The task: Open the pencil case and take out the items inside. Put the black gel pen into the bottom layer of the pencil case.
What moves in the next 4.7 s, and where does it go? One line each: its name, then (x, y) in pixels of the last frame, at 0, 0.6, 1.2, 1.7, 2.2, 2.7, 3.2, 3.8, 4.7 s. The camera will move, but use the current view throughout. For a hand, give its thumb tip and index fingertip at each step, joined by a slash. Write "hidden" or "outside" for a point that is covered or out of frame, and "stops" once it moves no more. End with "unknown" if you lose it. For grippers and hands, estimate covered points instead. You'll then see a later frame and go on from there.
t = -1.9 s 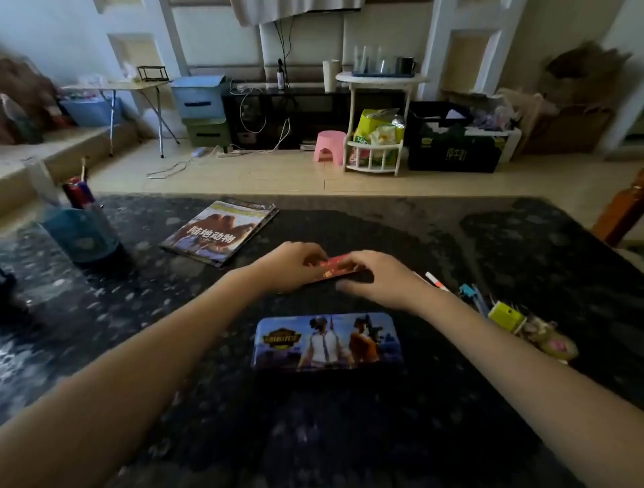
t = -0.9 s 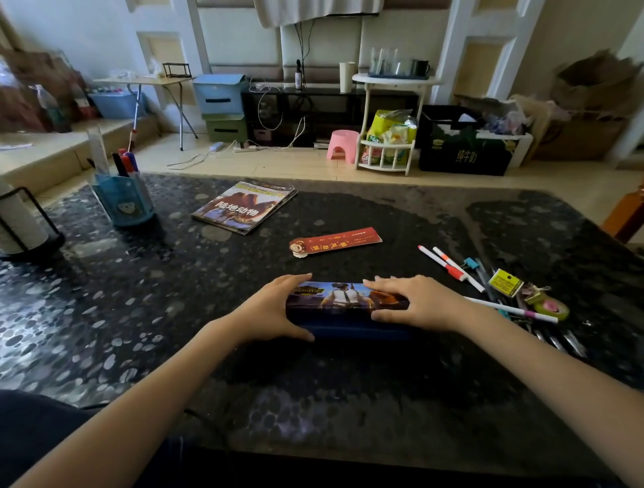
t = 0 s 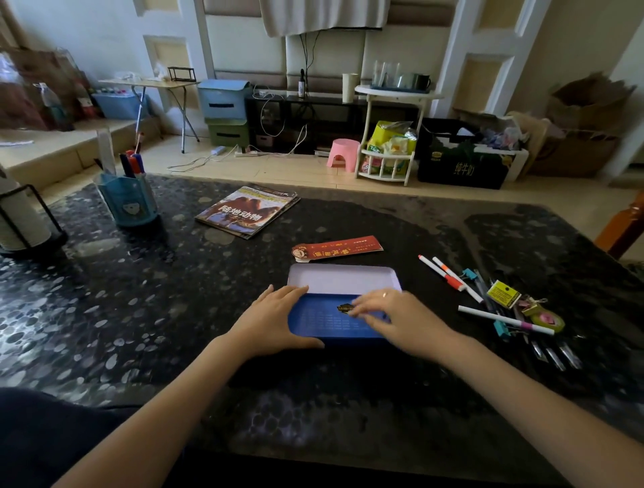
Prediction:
blue tin pencil case: (344, 298) (345, 294) (314, 274) stops
blue inner tray: (337, 317) (350, 310) (366, 337) (362, 352) (371, 349) (367, 333) (371, 335) (381, 340) (397, 342)
white marker with purple band: (505, 320) (505, 320) (505, 320) (505, 320) (505, 320) (488, 307) stops
small yellow box: (503, 294) (503, 294) (503, 294) (503, 294) (503, 294) (503, 294) (502, 292) (490, 286) (476, 281)
left hand: (325, 339)/(309, 281) (332, 336)/(306, 268) (304, 306)/(279, 261) (297, 302)/(279, 263) (336, 393)/(346, 314) (328, 367)/(327, 302) (325, 362)/(332, 299) (333, 367)/(341, 306) (342, 362)/(349, 314)
right hand: (359, 311)/(345, 307) (357, 324)/(359, 322) (383, 351)/(382, 353) (375, 372)/(367, 370) (483, 303)/(468, 299) (487, 313)/(481, 309) (517, 295)/(504, 286) (506, 295)/(494, 279) (502, 306)/(520, 323)

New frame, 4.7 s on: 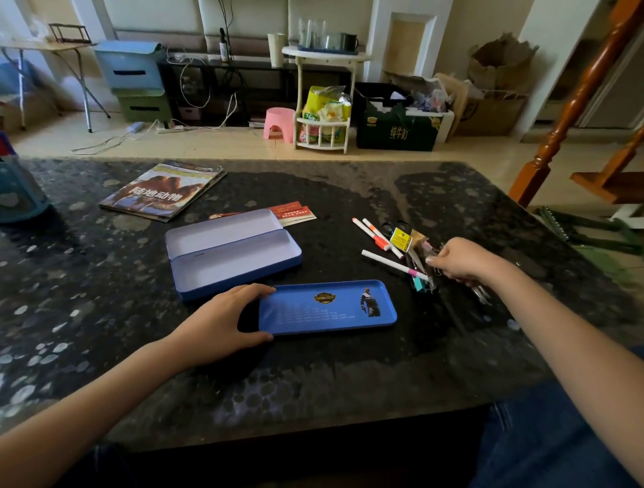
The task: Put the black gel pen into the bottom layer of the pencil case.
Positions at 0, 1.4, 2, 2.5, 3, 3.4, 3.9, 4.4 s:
blue inner tray: (327, 307) (338, 298) (339, 319) stops
black gel pen: (431, 274) (341, 243) (314, 302) (326, 292) stops
black gel pen: hidden hidden hidden hidden (430, 272) (375, 268) (322, 290) (322, 308)
left hand: (274, 335)/(279, 286) (314, 310)/(317, 306) (296, 336)/(310, 333) (292, 316)/(305, 297) (290, 312)/(299, 293) (311, 310)/(316, 285) (296, 301)/(307, 291) (286, 313)/(298, 299)
right hand: (426, 258)/(441, 271) (334, 251)/(323, 261) (323, 303)/(318, 298) (342, 274)/(343, 270) (421, 275)/(425, 254) (363, 258)/(356, 256) (325, 298)/(315, 285) (336, 310)/(333, 302)

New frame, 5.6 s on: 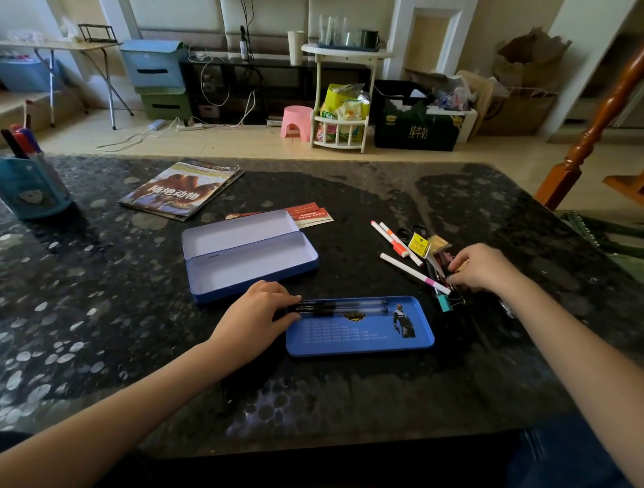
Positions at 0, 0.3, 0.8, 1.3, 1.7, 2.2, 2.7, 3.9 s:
black gel pen: (448, 276) (438, 272) (359, 269) (319, 321) (315, 374) (337, 322) (340, 317) (340, 317)
left hand: (300, 309)/(305, 286) (301, 310)/(305, 286) (318, 293)/(318, 273) (307, 297)/(303, 286) (321, 317)/(328, 313) (312, 328)/(326, 313) (310, 329)/(337, 303) (306, 319)/(312, 306)
right hand: (449, 281)/(450, 272) (438, 279)/(445, 258) (370, 267)/(358, 273) (342, 341)/(328, 303) (315, 336)/(305, 318) (336, 325)/(350, 314) (440, 257)/(439, 259) (437, 237)/(447, 250)

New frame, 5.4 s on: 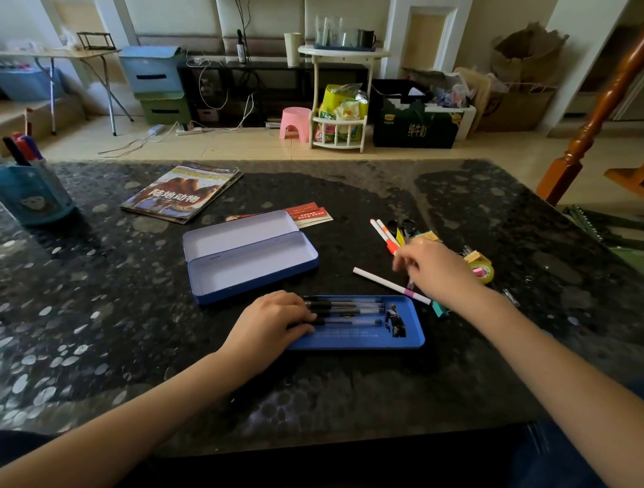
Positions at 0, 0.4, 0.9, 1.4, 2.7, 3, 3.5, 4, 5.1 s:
blue inner tray: (351, 322) (350, 322) (350, 321) (346, 310) (349, 307) (344, 306) (344, 305) (348, 304) (349, 307)
black gel pen: hidden hidden hidden (441, 291) (334, 317) (324, 317) (327, 314) (333, 316) (333, 316)
black gel pen: (502, 296) (502, 296) (502, 296) (502, 296) (502, 296) (502, 296) (502, 296) (505, 294) (307, 292)
black gel pen: (508, 294) (508, 294) (508, 294) (508, 294) (508, 294) (508, 294) (508, 294) (512, 293) (301, 284)
left hand: (313, 326)/(318, 315) (305, 320)/(310, 312) (318, 349)/(314, 277) (311, 335)/(306, 281) (296, 308)/(305, 302) (278, 296)/(302, 281) (307, 328)/(314, 283) (314, 334)/(316, 276) (319, 286)/(334, 291)
right hand: (407, 263)/(392, 267) (412, 282)/(394, 274) (411, 281)/(397, 277) (412, 277)/(404, 282) (360, 311)/(356, 306) (346, 307)/(349, 299) (349, 291)/(346, 282) (496, 292)/(522, 270) (300, 315)/(297, 287)

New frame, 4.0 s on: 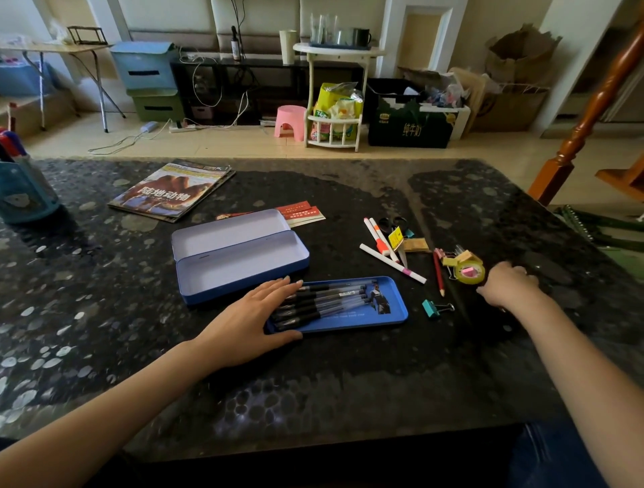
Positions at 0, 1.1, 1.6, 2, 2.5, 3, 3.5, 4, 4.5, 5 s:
black gel pen: (495, 294) (292, 293) (296, 274) (337, 263) (316, 319) (303, 321) (314, 321) stops
black gel pen: (502, 293) (288, 285) (250, 280) (286, 317) (266, 294) (257, 284) (286, 280) (360, 259) (352, 269) (341, 285)
left hand: (303, 335)/(306, 276) (308, 286)/(324, 291) (263, 260)/(262, 261) (302, 295)/(309, 295) (289, 323)/(286, 294) (275, 276)/(277, 280) (287, 274)/(291, 268) (299, 317)/(311, 283) (293, 314)/(296, 279) (287, 326)/(298, 325)
right hand: (487, 292)/(512, 270) (288, 316)/(286, 287) (330, 279)/(331, 275) (350, 249)/(343, 247) (328, 319)/(316, 315) (308, 313)/(301, 306) (307, 299)/(301, 287) (353, 275)/(366, 234) (356, 272)/(345, 256) (342, 288)/(338, 283)

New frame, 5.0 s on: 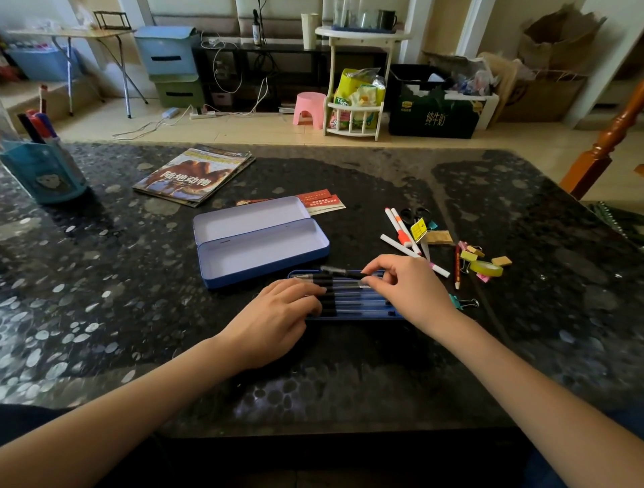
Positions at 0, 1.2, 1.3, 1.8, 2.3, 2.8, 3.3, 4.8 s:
black gel pen: (362, 275) (333, 289) (332, 290) (342, 287) (342, 287) (342, 287) (342, 287) hidden
red pencil: (458, 267) (458, 267) (458, 267) (454, 265) (452, 265) (343, 292) (331, 301) (329, 306)
left hand: (306, 314)/(317, 313) (295, 298)/(315, 277) (301, 300)/(316, 278) (310, 306)/(315, 260) (305, 298)/(309, 259) (309, 289)/(311, 254) (302, 284)/(309, 259) (315, 303)/(327, 271)
right hand: (362, 278)/(359, 273) (339, 297)/(328, 288) (338, 303)/(327, 290) (426, 249)/(426, 248) (457, 281)/(472, 280) (373, 289)/(371, 286) (351, 301)/(349, 302) (340, 323)/(340, 272)

